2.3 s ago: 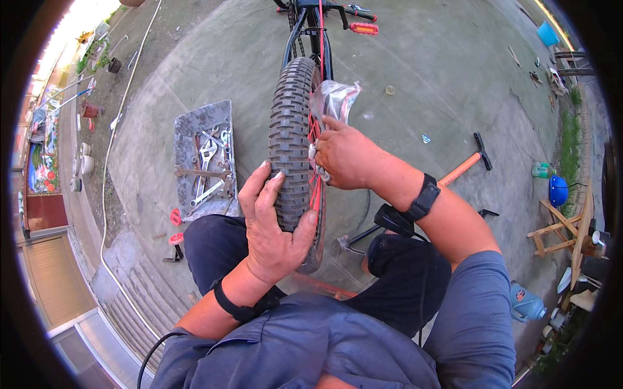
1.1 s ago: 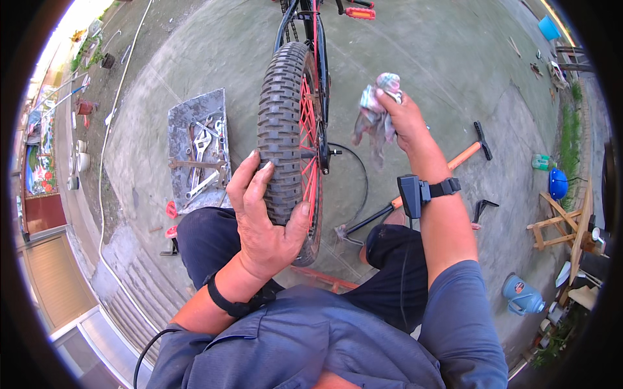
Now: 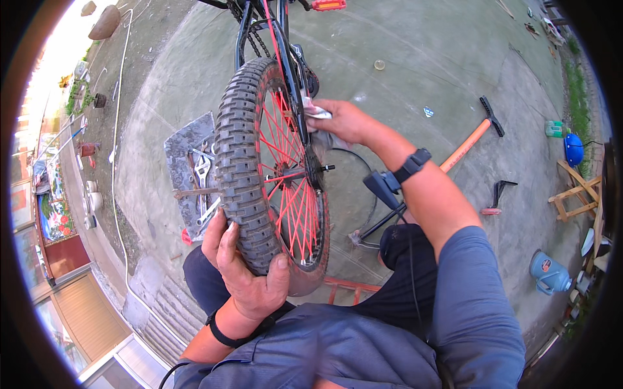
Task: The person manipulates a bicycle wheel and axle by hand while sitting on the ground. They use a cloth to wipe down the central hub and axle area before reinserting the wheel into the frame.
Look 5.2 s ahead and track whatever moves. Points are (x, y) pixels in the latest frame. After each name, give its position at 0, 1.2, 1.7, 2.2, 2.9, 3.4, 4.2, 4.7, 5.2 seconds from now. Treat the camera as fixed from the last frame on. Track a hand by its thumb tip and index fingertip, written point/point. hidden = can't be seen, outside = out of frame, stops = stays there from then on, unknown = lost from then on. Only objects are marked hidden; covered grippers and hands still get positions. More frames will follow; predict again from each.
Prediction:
stained white and pink cloth: (315, 115) (314, 105) (426, 133) (436, 232) (381, 217) (369, 219) (394, 177) (319, 33) (308, 25)
bicycle wheel with red spokes: (274, 175) (278, 182) (285, 195) (287, 202) (297, 182) (294, 184) (289, 187) (290, 180) (294, 172)
left hand: (286, 257)/(228, 224) (282, 245)/(232, 215) (279, 235)/(233, 204) (234, 239)/(211, 220) (264, 182)/(258, 168) (262, 187)/(259, 171) (264, 199)/(265, 184) (250, 190)/(258, 175) (258, 183)/(260, 169)
right hand: (309, 119)/(304, 103) (304, 112)/(306, 108) (430, 118)/(417, 105) (453, 231)/(442, 201) (395, 208)/(386, 201) (380, 215)/(371, 205) (405, 168)/(404, 153) (313, 29)/(326, 11) (300, 34)/(319, 25)

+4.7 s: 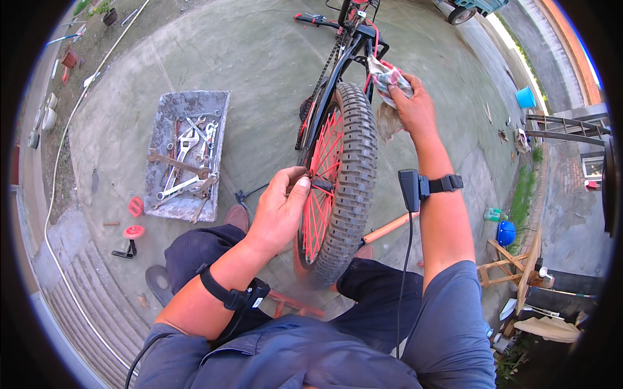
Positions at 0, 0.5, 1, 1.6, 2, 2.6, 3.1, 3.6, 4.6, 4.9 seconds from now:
stained white and pink cloth: (388, 89) (372, 75) (397, 89) (363, 70) (370, 75) (391, 79) (392, 92) (383, 88) (382, 91) (377, 91)
right hand: (391, 86)/(399, 77) (365, 78)/(377, 79) (405, 71)/(396, 75) (368, 81)/(367, 67) (365, 86)/(362, 81) (391, 64)/(391, 58) (390, 76)/(387, 79) (385, 72)/(364, 73) (383, 73)/(366, 71) (377, 69)/(344, 79)

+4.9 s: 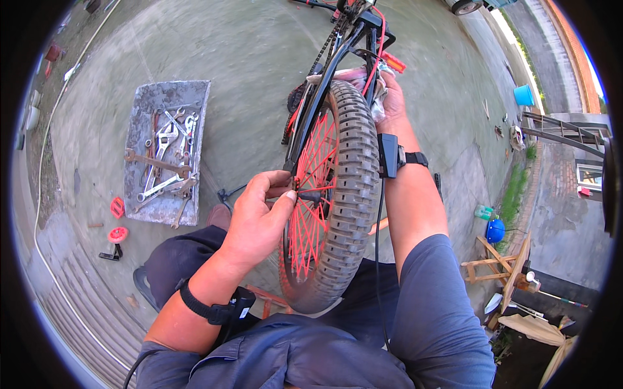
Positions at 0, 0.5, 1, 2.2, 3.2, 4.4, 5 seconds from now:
stained white and pink cloth: (376, 89) (379, 101) (397, 133) (382, 130) (378, 122) (417, 275) (407, 312)
bicycle wheel with red spokes: (328, 196) (330, 195) (322, 196) (329, 195) (330, 196) (315, 209) (315, 209)
left hand: (291, 194)/(286, 176) (284, 192)/(280, 173) (277, 186)/(273, 168) (278, 185)/(273, 165) (280, 186)/(276, 167) (278, 201)/(275, 177) (271, 197)/(263, 170)
right hand: (378, 64)/(338, 73) (387, 78)/(372, 78) (431, 121)/(413, 109) (378, 98)/(362, 91) (380, 89)/(372, 89) (453, 248)/(447, 240) (449, 287)/(441, 280)

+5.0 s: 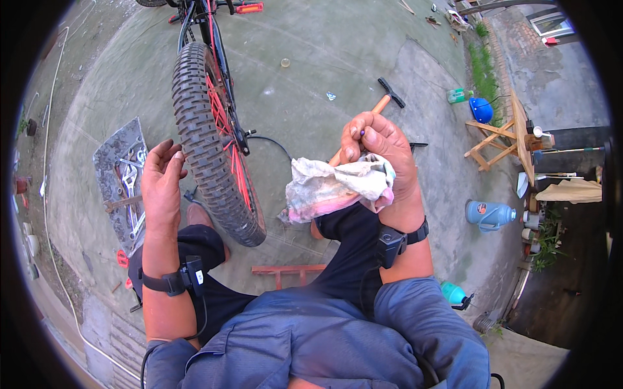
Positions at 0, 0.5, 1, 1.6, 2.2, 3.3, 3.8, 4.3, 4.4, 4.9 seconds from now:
stained white and pink cloth: (339, 187) (338, 181) (333, 182) (302, 160) (314, 136) (294, 169) (279, 189) (277, 193) (275, 188) (270, 176)
right hand: (371, 131)/(356, 129) (363, 133)/(353, 125) (357, 138)/(349, 130) (294, 126)/(290, 122) (316, 96)/(310, 94) (279, 140)/(282, 139) (266, 165)/(263, 145) (264, 175)/(259, 161) (264, 168)/(259, 155) (252, 157)/(252, 152)

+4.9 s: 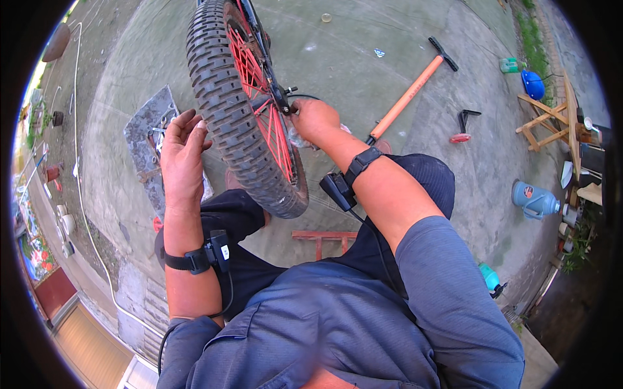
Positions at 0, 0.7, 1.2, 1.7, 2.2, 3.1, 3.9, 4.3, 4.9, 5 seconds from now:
stained white and pink cloth: (313, 137) (406, 66) (442, 93) (401, 99) (405, 77) (371, 93) stops
bicycle wheel with red spokes: (248, 107) (248, 107) (248, 107) (248, 107) (248, 107) (248, 107) (248, 107) (246, 108) (274, 96) (281, 93)
left hand: (199, 124)/(193, 112) (202, 122)/(195, 110) (202, 123)/(196, 110) (199, 126)/(194, 112) (199, 125)/(194, 111) (225, 124)/(224, 111) (224, 125)/(222, 112) (220, 127)/(219, 115) (228, 120)/(230, 119) (239, 117)/(239, 115)
right hand: (294, 117)/(294, 111) (427, 38)/(429, 32) (461, 58)/(455, 61) (399, 70)/(401, 64) (413, 52)/(422, 44) (306, 129)/(304, 113) (302, 121)/(305, 112) (295, 93)/(293, 87) (306, 86)/(303, 88) (311, 84)/(306, 86)

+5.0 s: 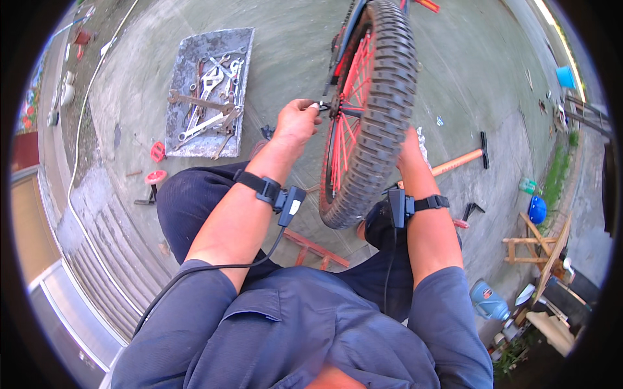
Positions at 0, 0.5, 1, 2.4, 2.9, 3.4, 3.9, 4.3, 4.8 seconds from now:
bicycle wheel with red spokes: (367, 112) (375, 115) (378, 115) (379, 115) (380, 115) (379, 114) (377, 117) (342, 118) (326, 105)
left hand: (317, 106)/(313, 103) (331, 107)/(332, 112) (331, 104)/(333, 110) (323, 98)/(328, 111) (322, 96)/(323, 109) (322, 97)/(323, 109) (318, 98)/(320, 109) (307, 99)/(310, 104) (305, 101)/(312, 96)
right hand: (387, 118)/(380, 115) (402, 121)/(386, 117) (406, 130)/(392, 127) (407, 132)/(396, 131) (407, 131)/(397, 130) (405, 127)/(396, 127) (400, 128)/(392, 128) (378, 116)/(373, 117) (370, 114)/(364, 113)

